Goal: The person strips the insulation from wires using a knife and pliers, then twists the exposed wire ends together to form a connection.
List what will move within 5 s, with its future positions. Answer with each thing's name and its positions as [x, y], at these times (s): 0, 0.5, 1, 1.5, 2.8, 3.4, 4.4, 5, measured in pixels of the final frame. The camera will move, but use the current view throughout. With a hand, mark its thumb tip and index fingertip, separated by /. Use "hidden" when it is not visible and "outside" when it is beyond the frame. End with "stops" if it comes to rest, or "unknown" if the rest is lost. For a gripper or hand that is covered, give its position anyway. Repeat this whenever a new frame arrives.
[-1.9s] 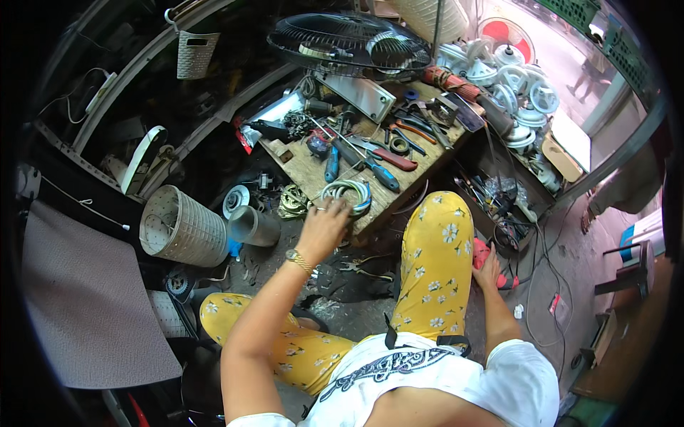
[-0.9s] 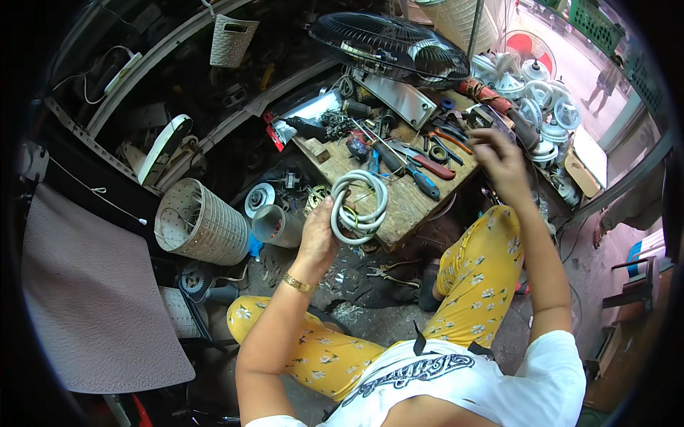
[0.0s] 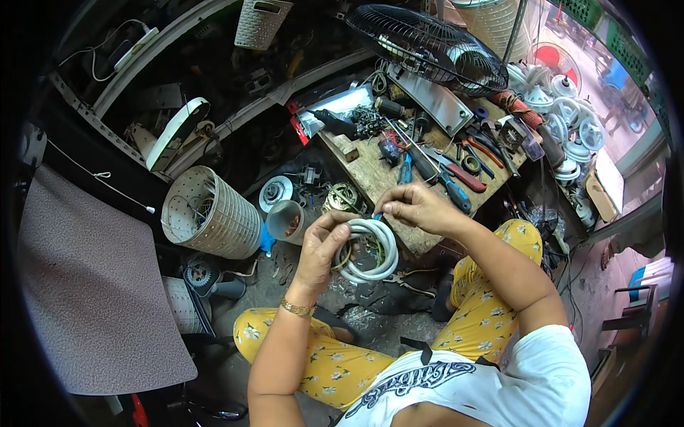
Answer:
grey power cable: [367, 250] [385, 249] [378, 234] [398, 197] [362, 215] [361, 225] [360, 228] [348, 224]
left hand: [346, 222]/[355, 216] [374, 232]/[380, 228] [373, 218]/[367, 215] [362, 220]/[349, 211] [365, 220]/[354, 204] [340, 205]/[335, 199] [302, 203]/[317, 215] [270, 201]/[274, 207]
right hand: [382, 209]/[375, 213] [391, 216]/[387, 210] [386, 223]/[385, 208] [414, 166]/[409, 175] [376, 241]/[375, 224] [380, 276]/[371, 246] [396, 224]/[386, 228] [415, 229]/[418, 246]

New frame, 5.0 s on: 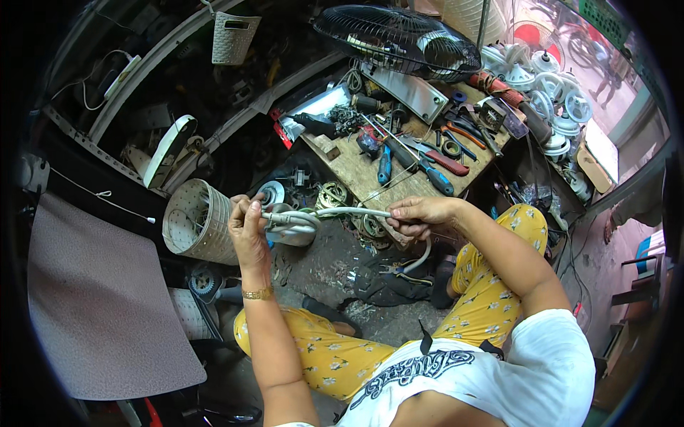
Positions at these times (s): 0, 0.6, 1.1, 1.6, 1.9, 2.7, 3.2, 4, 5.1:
grey power cable: [326, 217] [360, 237] [373, 220] [357, 229] [363, 226] [390, 239] [391, 252] [386, 252] [402, 250]
left hand: [253, 202]/[257, 208] [326, 196]/[338, 210] [343, 208]/[337, 221] [313, 198]/[321, 206] [337, 214]/[324, 212] [325, 215]/[319, 208] [369, 236]/[370, 224] [366, 214]/[365, 218] [352, 208]/[361, 210]
right hand: [393, 217]/[398, 233] [372, 221]/[367, 227] [388, 189]/[383, 196] [379, 210]/[375, 208] [373, 225]/[364, 204] [387, 206]/[374, 224] [385, 211]/[378, 233] [373, 235]/[379, 228] [395, 213]/[389, 239]

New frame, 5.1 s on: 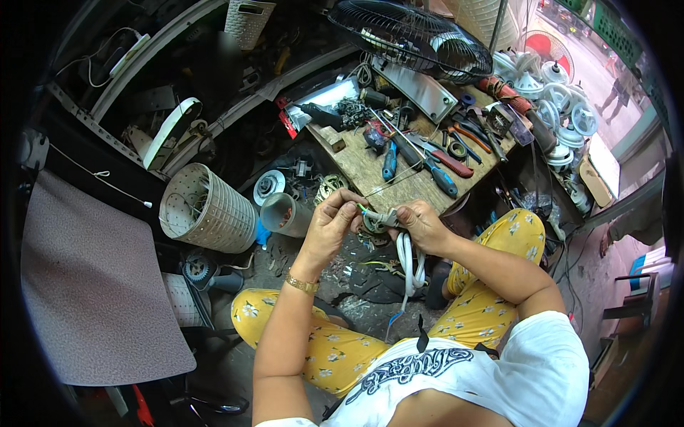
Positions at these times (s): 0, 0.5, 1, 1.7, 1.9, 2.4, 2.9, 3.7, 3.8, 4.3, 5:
grey power cable: [404, 248] [379, 265] [392, 231] [349, 205] [344, 209] [376, 217] [373, 234] [367, 199] [379, 214] [378, 258] [367, 220]
left hand: [356, 201]/[365, 204] [357, 196]/[363, 195] [401, 243]/[383, 211] [315, 196]/[333, 200] [291, 193]/[317, 199] [343, 205]/[357, 220] [338, 198]/[337, 227] [263, 181]/[285, 204] [243, 185]/[263, 197] [334, 222]/[334, 208] [291, 207]/[300, 202]
right hand: [400, 209]/[391, 235] [386, 220]/[374, 232] [391, 211]/[384, 214] [388, 219]/[376, 201] [395, 212]/[380, 206] [379, 230]/[364, 201] [394, 221]/[374, 211] [465, 125]/[453, 136] [476, 122]/[458, 136] [430, 260]/[415, 260] [432, 196]/[414, 199]

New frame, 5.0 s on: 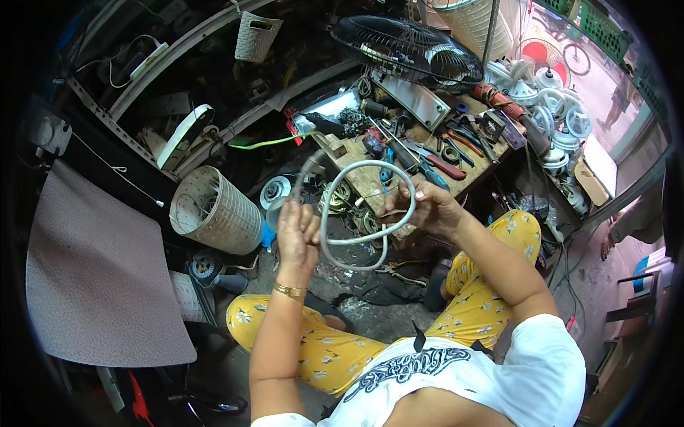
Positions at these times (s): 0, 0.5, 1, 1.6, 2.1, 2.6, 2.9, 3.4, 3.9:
grey power cable: [361, 211] [420, 244] [458, 261] [413, 166] [431, 156] [419, 200] [413, 206] [398, 192] [398, 208]
left hand: [295, 200]/[303, 196] [302, 263]/[306, 269] [360, 245]/[379, 246] [238, 136]/[240, 131] [261, 122]/[255, 119] [353, 168]/[342, 159] [375, 177]/[365, 169] [332, 147]/[322, 142] [366, 171]/[356, 160]
right hand: [419, 189]/[403, 192] [549, 155]/[531, 155] [446, 217]/[443, 239] [522, 207]/[524, 201] [561, 207]/[559, 204] [521, 248]/[516, 248] [499, 286]/[492, 285] [498, 269]/[491, 268] [474, 275]/[467, 274]

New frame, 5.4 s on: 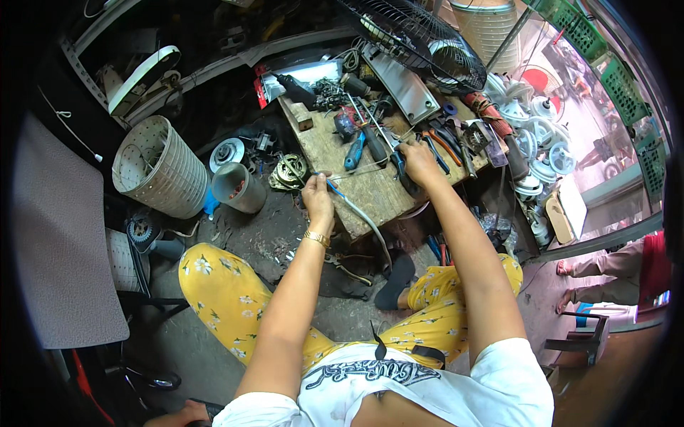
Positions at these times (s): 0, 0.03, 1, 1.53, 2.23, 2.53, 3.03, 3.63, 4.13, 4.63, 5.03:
grey power cable: [367, 220] [365, 221] [351, 203] [342, 200] [346, 193] [343, 194] [342, 193] [348, 194] [352, 197] [360, 203] [362, 207]
red-handled knife: [406, 153] [404, 153] [356, 199] [375, 208] [381, 203] [378, 205] [378, 210] [387, 215] [394, 221] [401, 229] [402, 234]
left hand: [321, 172]/[330, 173] [320, 171]/[329, 171] [310, 180]/[310, 174] [311, 167]/[316, 165] [326, 157]/[329, 156] stops
right hand: [410, 156]/[403, 149] [411, 157]/[404, 149] [361, 201]/[365, 196] [347, 191]/[351, 188] [354, 187]/[353, 182] [353, 190]/[353, 185] [352, 194]/[351, 189] [362, 201]/[360, 195] [369, 207]/[367, 200] [379, 215]/[374, 205] [381, 220]/[379, 213]

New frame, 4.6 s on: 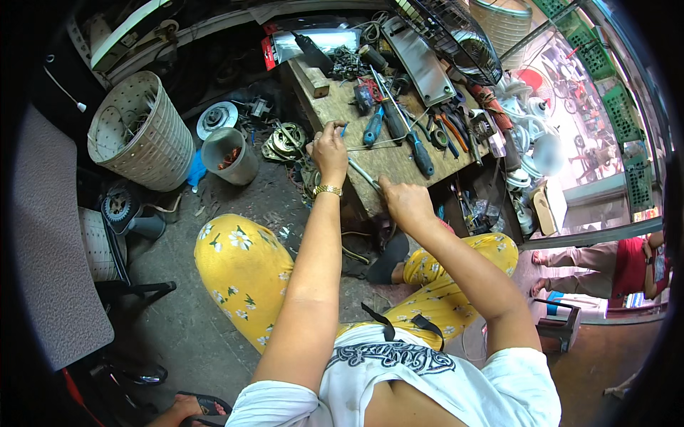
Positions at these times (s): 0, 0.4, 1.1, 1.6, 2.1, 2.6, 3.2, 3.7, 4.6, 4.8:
grey power cable: [369, 179] [371, 183] [374, 189] [379, 194] [379, 197] [378, 194] [399, 199] [408, 198] [426, 177] [404, 183]
red-handled knife: [415, 208] [417, 214] [421, 225] [426, 231] [428, 235] [441, 224] [420, 194] [399, 167] stops
left hand: [338, 128]/[342, 124] [337, 127]/[341, 123] [337, 127]/[342, 123] [336, 126]/[339, 124] [337, 126]/[338, 123] [332, 125]/[335, 122] [390, 140]/[389, 128] [403, 164]/[405, 160] [413, 173]/[417, 165] [384, 162]/[394, 161]
right hand: [392, 192]/[386, 182] [393, 198]/[392, 191] [403, 212]/[398, 201] [406, 217]/[401, 205] [408, 220]/[406, 214] [416, 200]/[418, 197] [383, 155]/[381, 154] [408, 151]/[401, 153] [456, 170]/[444, 171] [444, 165]/[428, 178]

